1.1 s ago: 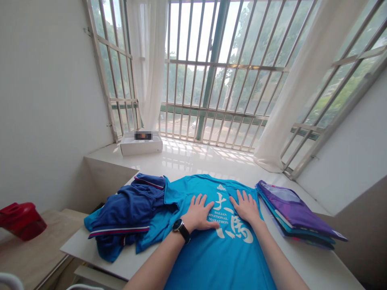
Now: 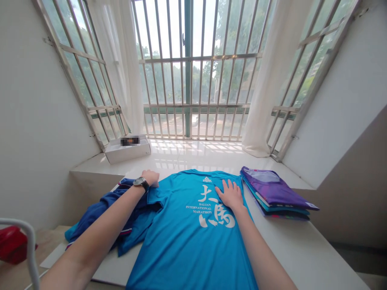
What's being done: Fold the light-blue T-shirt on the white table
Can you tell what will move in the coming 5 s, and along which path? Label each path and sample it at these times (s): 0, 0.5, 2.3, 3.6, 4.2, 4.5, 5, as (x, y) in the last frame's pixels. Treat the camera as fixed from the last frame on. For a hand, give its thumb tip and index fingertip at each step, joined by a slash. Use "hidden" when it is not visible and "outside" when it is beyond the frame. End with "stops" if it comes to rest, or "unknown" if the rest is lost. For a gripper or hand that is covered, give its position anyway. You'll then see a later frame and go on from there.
light-blue T-shirt with white print: (195, 228) (195, 228) (202, 227) (203, 227) (204, 228) (204, 228) (206, 231)
left hand: (157, 187)/(157, 180) (156, 177)/(162, 175) (171, 206)/(178, 206) (184, 198)/(186, 199) (187, 202)/(186, 204) (183, 182)/(182, 183) (178, 176)/(177, 177)
right hand: (217, 187)/(224, 180) (217, 187)/(224, 181) (189, 188)/(191, 188) (191, 178)/(194, 181) (195, 180)/(196, 182) stops

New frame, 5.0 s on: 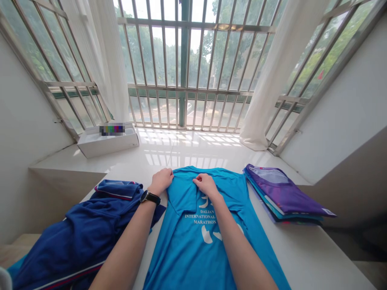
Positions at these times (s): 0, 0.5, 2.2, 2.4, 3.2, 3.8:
light-blue T-shirt with white print: (207, 238) (206, 238) (210, 239) (210, 241) (214, 259) (214, 257)
right hand: (195, 180)/(196, 182) (193, 178)/(194, 180) (178, 193)/(182, 182) (179, 195)/(182, 184) outside outside

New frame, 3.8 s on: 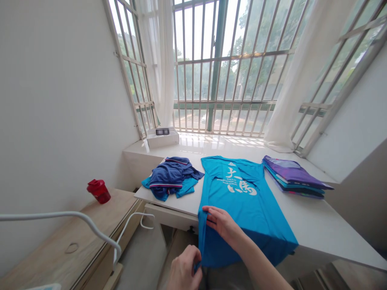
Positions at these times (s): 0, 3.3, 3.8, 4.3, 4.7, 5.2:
left hand: (193, 271)/(198, 264) (218, 180)/(218, 180) (217, 194)/(210, 192) (212, 190)/(209, 192) (214, 188)/(210, 192) (215, 185)/(214, 187)
right hand: (208, 208)/(204, 208) (200, 234)/(203, 228) (202, 227)/(203, 224) (203, 226)/(202, 228) (201, 249)/(201, 246) (252, 244)/(248, 242)

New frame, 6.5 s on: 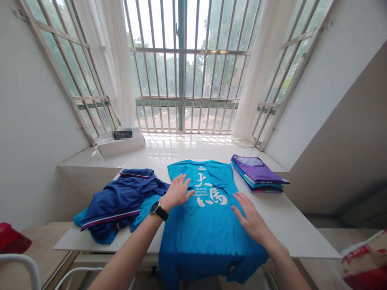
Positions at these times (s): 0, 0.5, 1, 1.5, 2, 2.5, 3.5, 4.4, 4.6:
left hand: (193, 192)/(189, 179) (194, 187)/(188, 176) (192, 182)/(190, 177) (188, 167)/(188, 166) (188, 167)/(189, 166) (189, 161)/(190, 161) (181, 165)/(181, 167) stops
right hand: (232, 205)/(231, 194) (197, 172)/(196, 170) (191, 171)/(191, 171) (194, 169)/(192, 168) (192, 168)/(194, 164) (188, 170)/(193, 174) (193, 175)/(192, 168) (195, 172)/(196, 171) (192, 173)/(196, 173)

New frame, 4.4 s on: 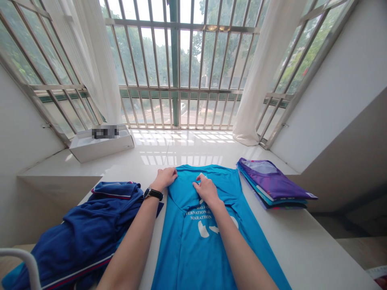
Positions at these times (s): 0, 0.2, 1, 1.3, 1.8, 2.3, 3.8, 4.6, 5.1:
light-blue T-shirt with white print: (206, 237) (205, 237) (207, 238) (208, 240) (208, 254) (208, 254) (208, 254) (212, 246) (211, 234)
left hand: (176, 175)/(176, 175) (175, 174)/(176, 176) (179, 177)/(179, 176) (186, 193)/(184, 186) stops
right hand: (194, 183)/(196, 181) (191, 186)/(196, 184) (193, 191)/(197, 191) (192, 192)/(197, 191) (186, 230)/(184, 230) (172, 247)/(172, 235) (161, 288)/(163, 275) outside outside

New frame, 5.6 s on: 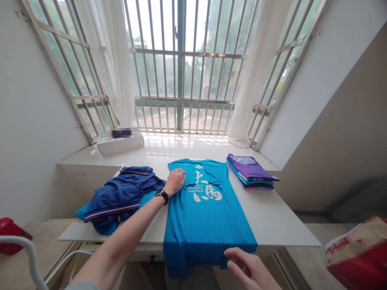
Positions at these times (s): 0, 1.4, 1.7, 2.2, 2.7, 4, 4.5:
left hand: (186, 176)/(187, 175) (191, 173)/(190, 168) (182, 198)/(183, 188) (161, 266)/(158, 258) (166, 262)/(160, 255) unknown
right hand: (229, 263)/(223, 259) (207, 179)/(209, 172) (208, 180)/(207, 174) (236, 226)/(230, 224) (252, 261)/(254, 252) unknown

